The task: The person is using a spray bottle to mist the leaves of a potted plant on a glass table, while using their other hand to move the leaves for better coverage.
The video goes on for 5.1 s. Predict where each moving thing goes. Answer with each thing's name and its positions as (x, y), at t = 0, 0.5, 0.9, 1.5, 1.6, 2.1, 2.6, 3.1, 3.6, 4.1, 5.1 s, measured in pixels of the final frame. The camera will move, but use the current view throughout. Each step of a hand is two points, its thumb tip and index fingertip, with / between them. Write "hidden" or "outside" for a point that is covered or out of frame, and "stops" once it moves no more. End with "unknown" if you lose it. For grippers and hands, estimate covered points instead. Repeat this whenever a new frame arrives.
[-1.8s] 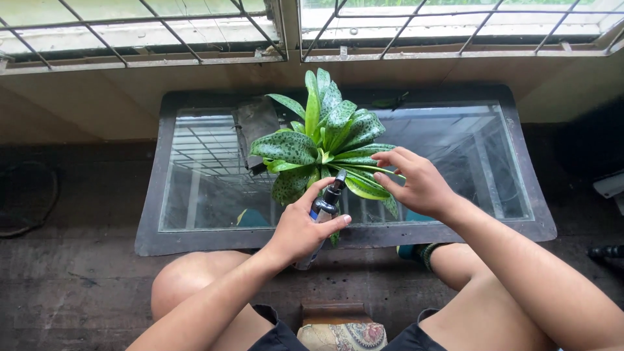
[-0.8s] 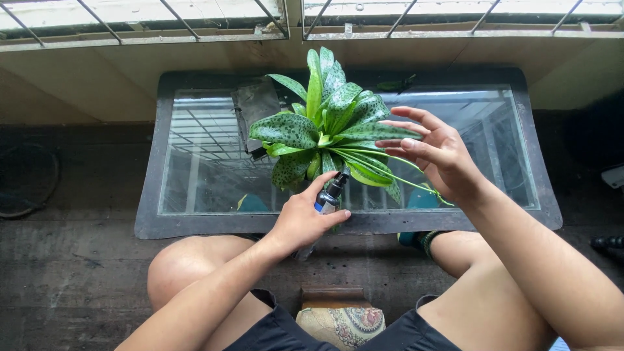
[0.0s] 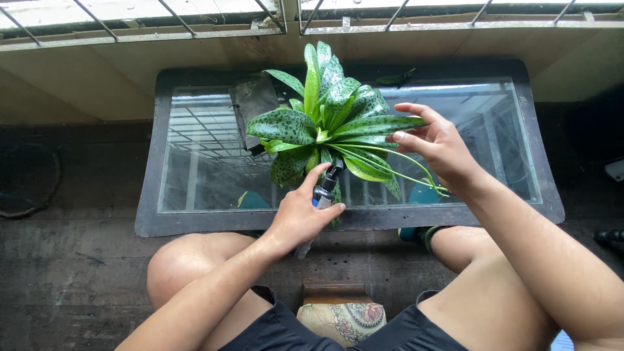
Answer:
dark spray bottle with blue label: (319, 205) (319, 203) (318, 201) (319, 197) (319, 196) (318, 192) (315, 192) (315, 191) (312, 190) (314, 186) (335, 182)
left hand: (344, 211)/(330, 167) (345, 209)/(332, 165) (345, 210)/(332, 165) (339, 209)/(334, 164) (338, 208)/(334, 166) (338, 204)/(330, 162) (338, 201)/(327, 161) (340, 202)/(329, 163) (334, 197)/(321, 166) (340, 187)/(320, 154) (352, 196)/(303, 140)
right hand: (396, 139)/(398, 106) (385, 132)/(409, 96) (406, 116)/(422, 83) (415, 120)/(416, 80) (413, 120)/(414, 80) (404, 123)/(414, 89) (384, 125)/(396, 100) (380, 123)/(394, 76) (372, 133)/(386, 79) (375, 143)/(382, 101) (337, 207)/(341, 139)

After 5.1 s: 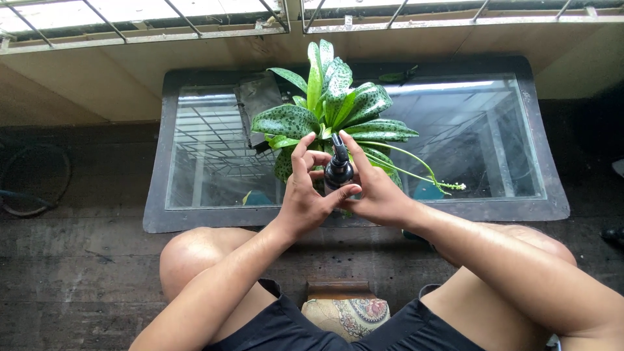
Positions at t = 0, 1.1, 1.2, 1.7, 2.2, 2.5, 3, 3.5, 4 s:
dark spray bottle with blue label: (338, 175) (393, 190) (396, 191) (378, 207) (379, 199) (395, 192) (394, 194) (401, 194) (404, 194)
left hand: (354, 189)/(306, 135) (330, 188)/(338, 184) (335, 180)/(341, 175) (317, 155)/(316, 147) (316, 163)/(315, 152) (311, 170)/(309, 182) (311, 169)/(313, 194) (303, 168)/(306, 186) (279, 142)/(280, 153)
right hand: (341, 201)/(344, 134) (370, 180)/(364, 136) (369, 185)/(365, 139) (352, 208)/(354, 177) (353, 192)/(362, 167) (367, 180)/(372, 147) (366, 184)/(366, 143) (374, 181)/(378, 142) (378, 185)/(378, 144)

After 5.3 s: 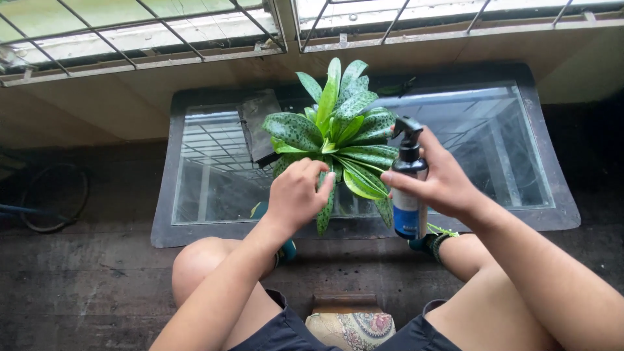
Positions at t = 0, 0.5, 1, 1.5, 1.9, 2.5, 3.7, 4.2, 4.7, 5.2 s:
dark spray bottle with blue label: (409, 185) (433, 157) (428, 148) (432, 151) (420, 175) (384, 196) (420, 177) (424, 174) (430, 168) (433, 165)
left hand: (330, 176)/(325, 172) (376, 178)/(382, 156) (375, 190)/(379, 169) (360, 179)/(355, 181) (335, 142)/(335, 140) (335, 143)/(334, 142) (359, 179)/(357, 180) (357, 178)/(354, 178) (354, 177)/(359, 175) (352, 177)/(345, 175)
right hand: (385, 174)/(390, 127) (419, 147)/(414, 92) (414, 136)/(409, 87) (419, 138)/(414, 91) (392, 165)/(383, 145) (352, 187)/(354, 175) (394, 159)/(393, 130) (395, 154)/(395, 124) (404, 148)/(403, 118) (410, 146)/(407, 115)

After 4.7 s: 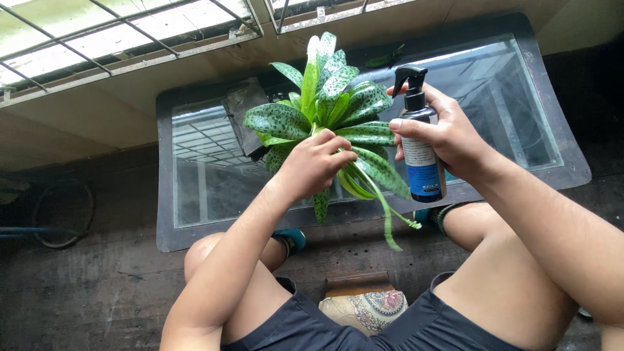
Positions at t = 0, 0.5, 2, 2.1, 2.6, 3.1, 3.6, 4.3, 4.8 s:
dark spray bottle with blue label: (422, 143) (425, 140) (425, 144) (424, 145) (413, 157) (386, 184) (380, 185) (384, 189) (386, 191)
left hand: (347, 160)/(351, 158) (345, 160)/(337, 159) (325, 160)/(339, 160) (322, 157)/(332, 159) (322, 149)/(324, 145) (319, 131)/(319, 128) stops
right hand: (392, 126)/(389, 92) (398, 123)/(393, 88) (397, 130)/(393, 94) (396, 130)/(393, 95) (378, 149)/(379, 117) (354, 185)/(345, 152) (344, 179)/(341, 154) (345, 187)/(346, 160) (347, 184)/(348, 160)

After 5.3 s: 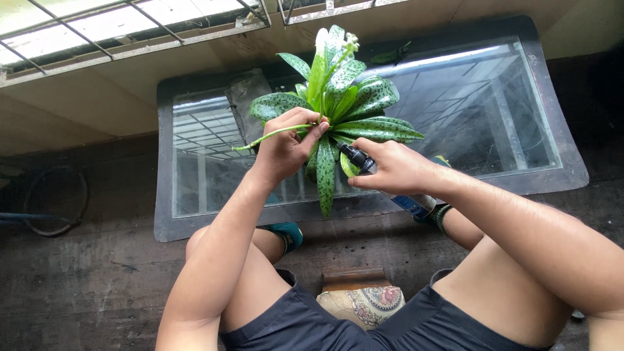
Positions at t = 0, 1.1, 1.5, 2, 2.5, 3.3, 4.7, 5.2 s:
dark spray bottle with blue label: (390, 185) (383, 184) (384, 184) (384, 184) (386, 185) (406, 159) (436, 130) (415, 128)
left hand: (326, 123)/(327, 121) (326, 124)/(327, 122) (326, 124)/(327, 122) (326, 124)/(328, 123) (326, 125)/(327, 123) (327, 136)/(330, 133) (298, 151)/(297, 169) (318, 161)/(300, 181)
right hand: (349, 179)/(351, 153) (347, 186)/(349, 158) (344, 185)/(349, 158) (346, 187)/(350, 160) (345, 187)/(352, 162) (366, 149)/(366, 115) (405, 118)/(408, 81) (387, 120)/(395, 72)

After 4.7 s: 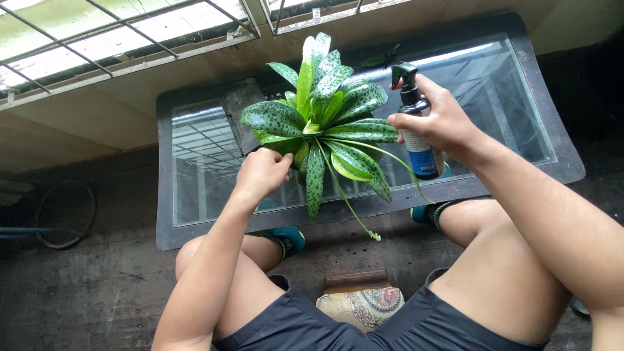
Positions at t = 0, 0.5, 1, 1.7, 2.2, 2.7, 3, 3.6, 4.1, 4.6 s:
dark spray bottle with blue label: (418, 131) (402, 129) (393, 133) (384, 137) (394, 150) (407, 172) (424, 176) (423, 163) (419, 162) (423, 150)
potted plant with spotted leaves: (318, 128) (318, 128) (317, 129) (316, 127) (327, 128) (340, 133) stops
left hand: (290, 156)/(290, 174) (308, 166)/(294, 186) (294, 164)/(297, 176) (293, 166)/(293, 175) (295, 165)/(295, 172) (297, 159)/(295, 166) (295, 163)/(287, 183) (341, 167)/(369, 157) (347, 172)/(381, 160) (363, 176)/(369, 146)
right hand: (387, 120)/(389, 84) (373, 123)/(379, 76) (362, 127)/(371, 75) (354, 128)/(361, 74) (370, 138)/(378, 76) (380, 167)/(394, 94) (384, 177)/(385, 109) (386, 167)/(374, 127) (383, 164)/(374, 124) (391, 147)/(386, 98)

